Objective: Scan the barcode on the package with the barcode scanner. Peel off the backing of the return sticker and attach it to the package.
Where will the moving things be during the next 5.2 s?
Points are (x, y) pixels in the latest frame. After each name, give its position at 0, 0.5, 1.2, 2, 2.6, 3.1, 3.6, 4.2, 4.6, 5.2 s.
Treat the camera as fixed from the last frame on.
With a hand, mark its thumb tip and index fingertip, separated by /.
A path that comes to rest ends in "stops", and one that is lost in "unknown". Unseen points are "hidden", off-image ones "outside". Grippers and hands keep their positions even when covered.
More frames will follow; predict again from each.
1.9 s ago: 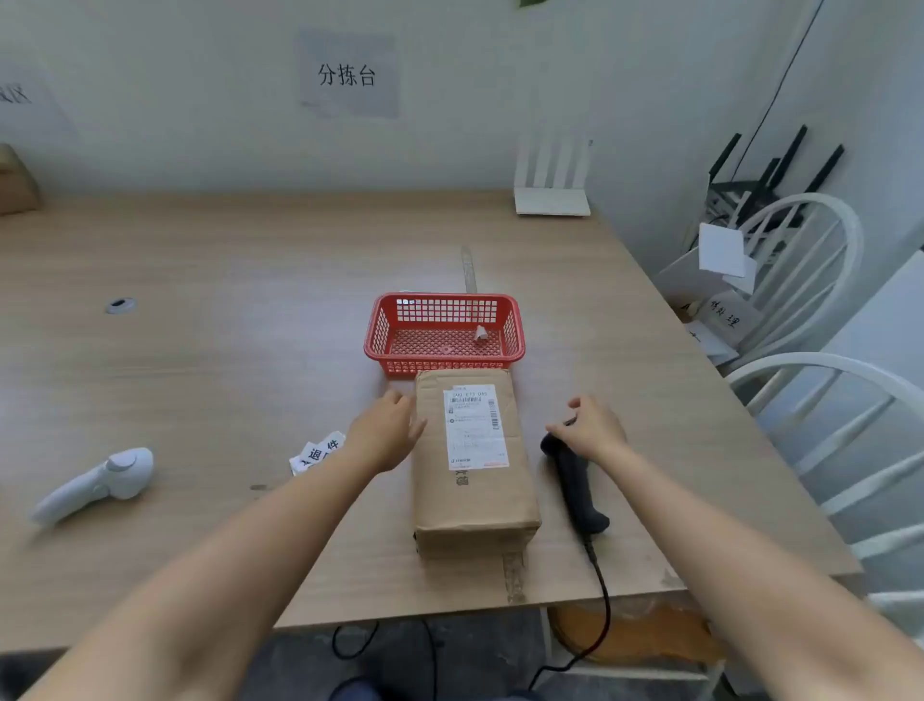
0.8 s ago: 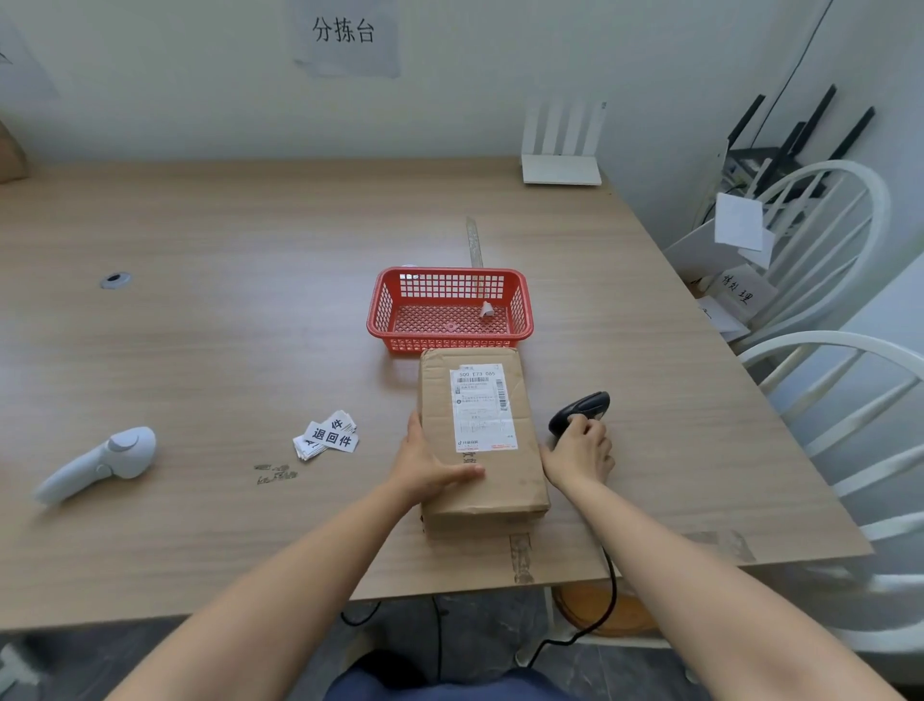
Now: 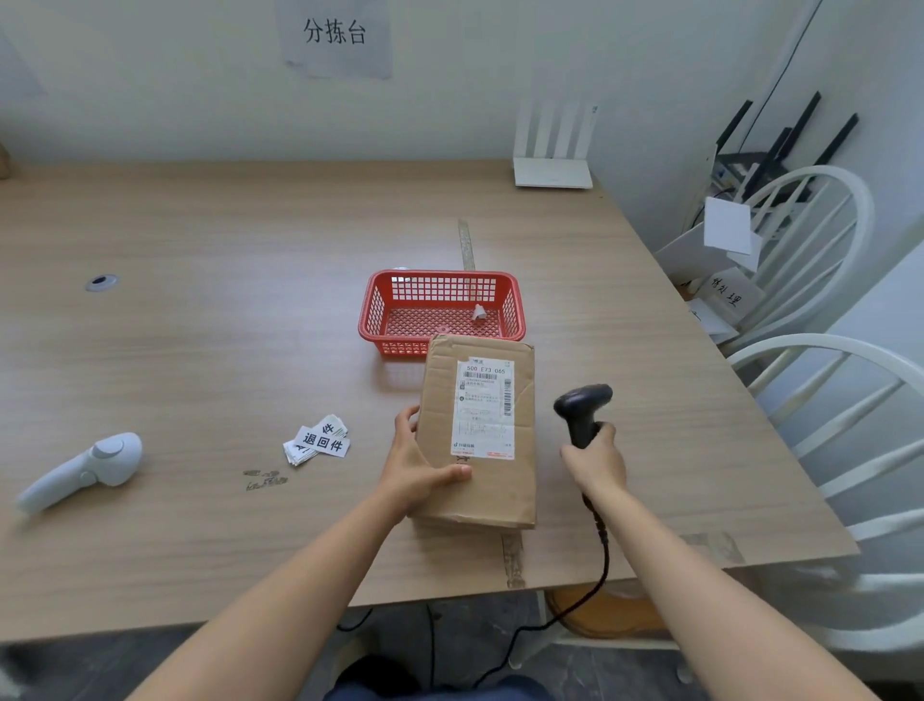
brown cardboard package: (478, 431) (469, 432) (462, 435) (461, 432) (454, 444) (444, 449) stops
black barcode scanner: (583, 438) (562, 463) (530, 475) (572, 444) (552, 450) (544, 458) (520, 437) stops
white printed return sticker: (323, 441) (323, 441) (323, 441) (323, 441) (323, 441) (323, 441) (326, 441) (319, 418) (332, 334) (347, 333)
left hand: (472, 475)/(424, 409) (469, 473)/(411, 406) (464, 478)/(404, 412) (457, 466)/(402, 409) (450, 476)/(394, 420) (330, 464)/(319, 442) (316, 439)/(302, 428) (296, 415)/(299, 419) (314, 357)/(305, 358) (323, 347)/(335, 342)
right hand: (570, 448)/(591, 433) (528, 459)/(528, 449) (495, 461)/(499, 456) (553, 447)/(577, 435) (534, 460)/(569, 445) (532, 435)/(572, 417) (437, 415)/(451, 389) (405, 413)/(414, 394) (312, 359)/(319, 345) (326, 343)/(331, 325)

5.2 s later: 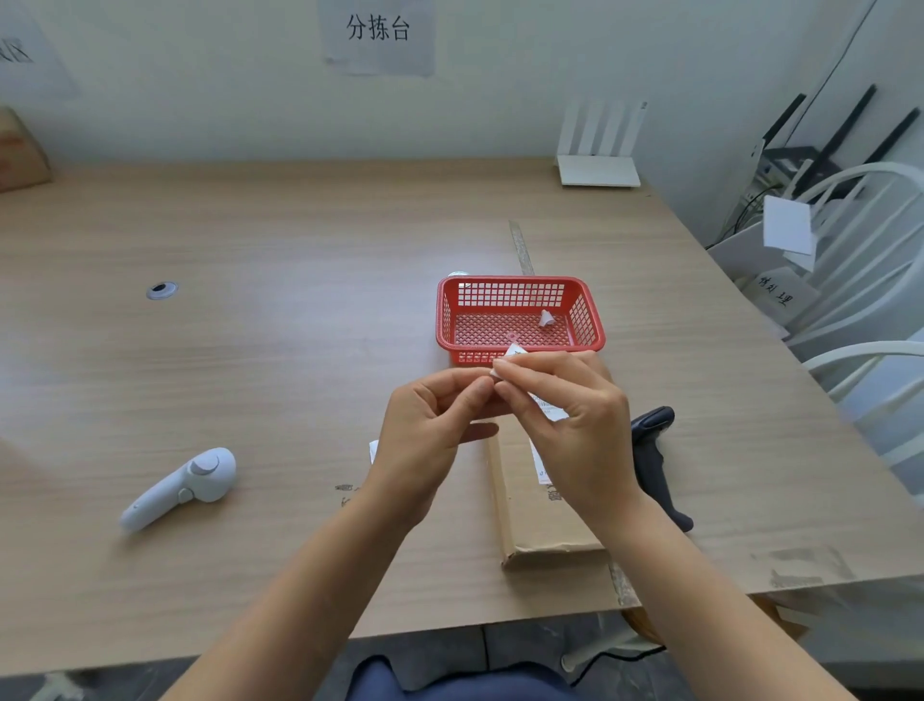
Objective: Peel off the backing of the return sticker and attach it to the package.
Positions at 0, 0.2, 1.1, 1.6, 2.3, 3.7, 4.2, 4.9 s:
white printed return sticker: (517, 361) (524, 356) (523, 388) (524, 396) (526, 400) (515, 363) (529, 360) (542, 397)
white sticker backing paper: hidden hidden hidden hidden hidden (521, 386) (527, 378) (494, 399)
left hand: (491, 376)/(513, 372) (499, 373)/(519, 373) (502, 383)/(520, 389) (511, 384)/(524, 398) (507, 386)/(531, 397) (526, 389)/(535, 402) (538, 373)/(539, 393) (474, 387)/(483, 406)
right hand: (501, 374)/(497, 352) (508, 375)/(501, 353) (506, 386)/(500, 377) (515, 382)/(511, 390) (509, 391)/(503, 384) (549, 376)/(551, 383) (546, 378)/(549, 392) (580, 399)/(576, 407)

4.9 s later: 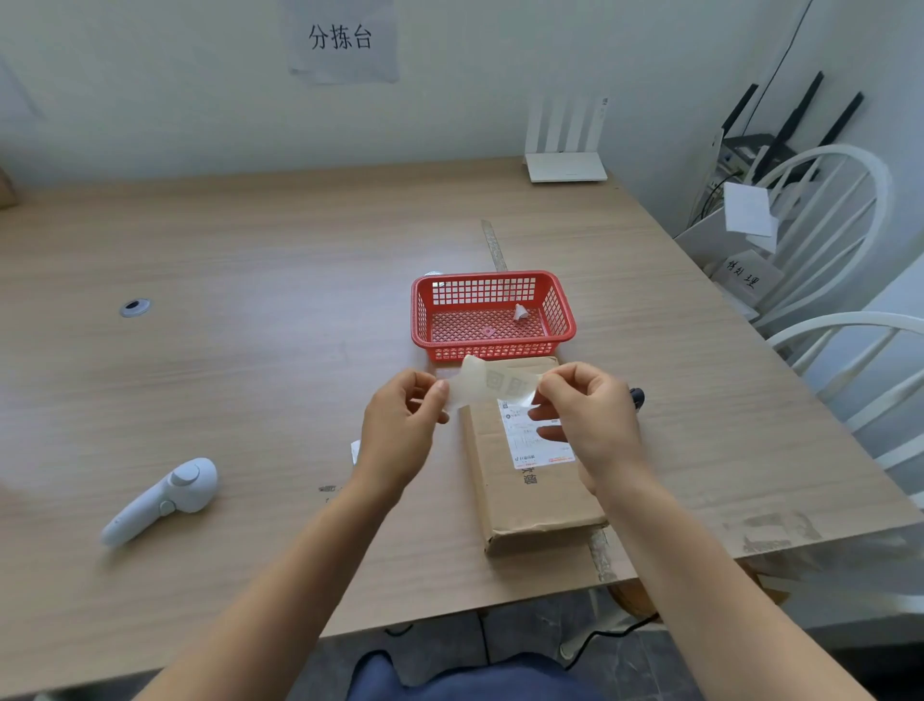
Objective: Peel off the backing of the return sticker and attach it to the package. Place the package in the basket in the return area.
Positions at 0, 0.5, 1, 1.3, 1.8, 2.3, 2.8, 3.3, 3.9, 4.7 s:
brown cardboard package: (531, 454) (531, 454) (531, 454) (531, 454) (531, 454) (531, 454) (531, 454) (531, 454) (536, 451) (543, 400)
white printed return sticker: (505, 382) (528, 381) (566, 348) (562, 336) (538, 362) (526, 380) (518, 368) (514, 381) (516, 379) (554, 314)
white sticker backing paper: (462, 387) (422, 378) (480, 280) (491, 326) (491, 326) (491, 326) (491, 326) (491, 326) (491, 326) hidden
left hand: (440, 377)/(449, 393) (409, 372)/(414, 372) (473, 288)/(477, 277) (482, 296)/(482, 297) (543, 366)/(545, 356) (504, 383)/(506, 383) (492, 364)/(495, 374) (478, 373)/(479, 384) (471, 389)/(452, 382) (513, 410)/(501, 363)
right hand: (541, 380)/(535, 388) (563, 381)/(557, 386) (596, 354)/(590, 356) (590, 341)/(585, 346) (546, 358)/(542, 362) (548, 374)/(550, 368) (536, 357)/(536, 356) (527, 363)/(532, 368) (556, 375)/(565, 364) (579, 421)/(602, 386)

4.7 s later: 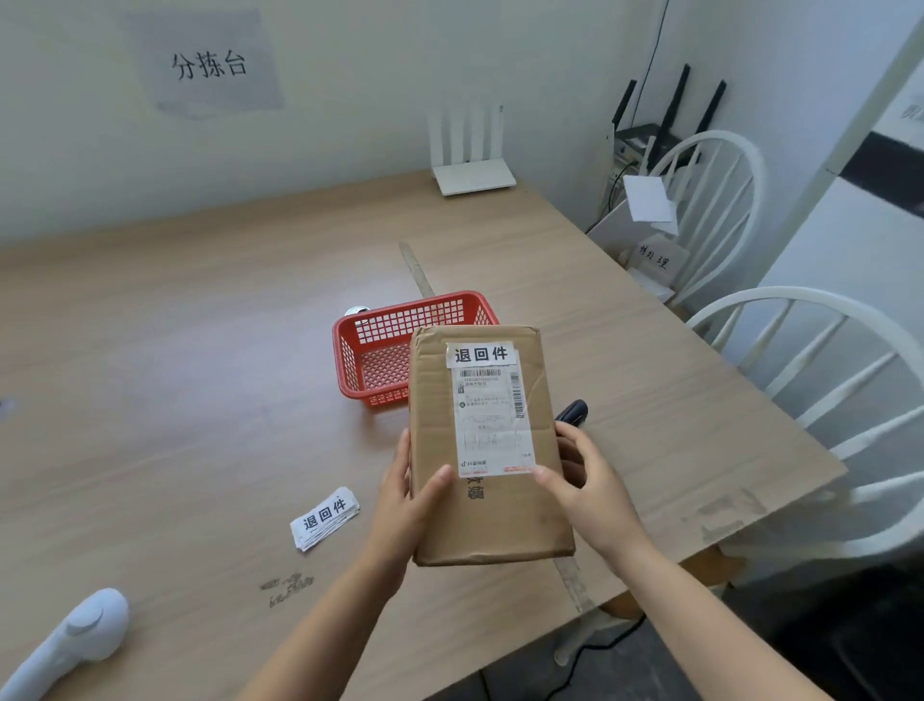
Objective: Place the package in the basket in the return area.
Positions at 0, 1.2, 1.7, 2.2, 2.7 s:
brown cardboard package: (487, 445) outside outside outside outside
white printed return sticker: (481, 354) outside outside outside outside
left hand: (455, 469)/(435, 416) outside outside outside outside
right hand: (526, 464)/(543, 419) outside outside outside outside

